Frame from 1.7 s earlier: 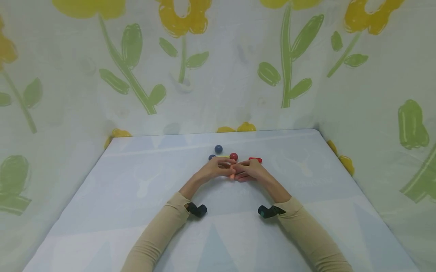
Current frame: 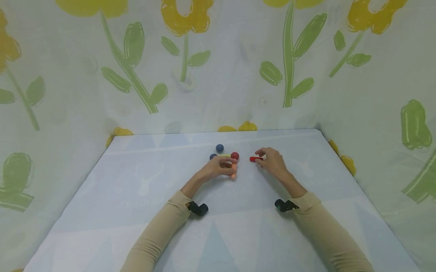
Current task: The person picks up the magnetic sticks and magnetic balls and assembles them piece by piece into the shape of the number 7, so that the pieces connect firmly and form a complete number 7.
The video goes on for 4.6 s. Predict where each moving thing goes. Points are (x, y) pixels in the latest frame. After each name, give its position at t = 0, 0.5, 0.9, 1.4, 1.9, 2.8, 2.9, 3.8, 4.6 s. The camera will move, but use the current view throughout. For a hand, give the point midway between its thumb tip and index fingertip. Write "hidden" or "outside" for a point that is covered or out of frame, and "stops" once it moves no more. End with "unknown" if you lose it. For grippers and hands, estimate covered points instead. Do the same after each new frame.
red magnetic stick: (256, 159) (256, 159) (256, 159) (255, 158) (251, 161) (247, 168) (246, 169) (244, 178) (242, 182)
right hand: (255, 158) (254, 159) (253, 160) (252, 160) (248, 163) (244, 171) (244, 172) (240, 176) (238, 181)

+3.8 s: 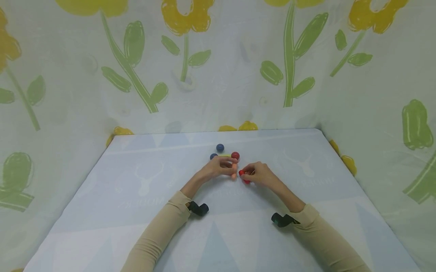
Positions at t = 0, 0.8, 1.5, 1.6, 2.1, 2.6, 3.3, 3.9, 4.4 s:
red magnetic stick: (245, 178) (243, 182) (240, 186) (239, 186) (238, 186) (237, 186) (236, 186) stops
right hand: (241, 176) (238, 181) (236, 184) (235, 185) (234, 185) stops

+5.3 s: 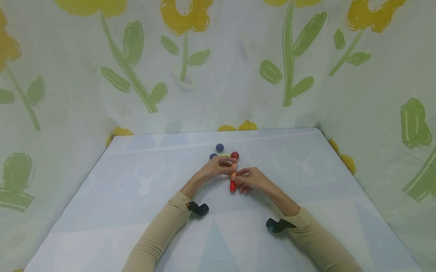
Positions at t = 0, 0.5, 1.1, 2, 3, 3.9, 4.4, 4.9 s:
left hand: (235, 165) (234, 165) (234, 165) (230, 163) (216, 144) stops

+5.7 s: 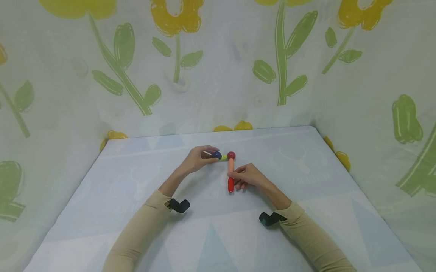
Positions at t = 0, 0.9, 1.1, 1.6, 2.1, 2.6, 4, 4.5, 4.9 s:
blue magnetic ball: (217, 156) (218, 182) (219, 187) (223, 195) (225, 197) (225, 197) (229, 197) stops
left hand: (217, 156) (218, 183) (219, 188) (224, 196) (225, 198) (226, 198) (230, 198) stops

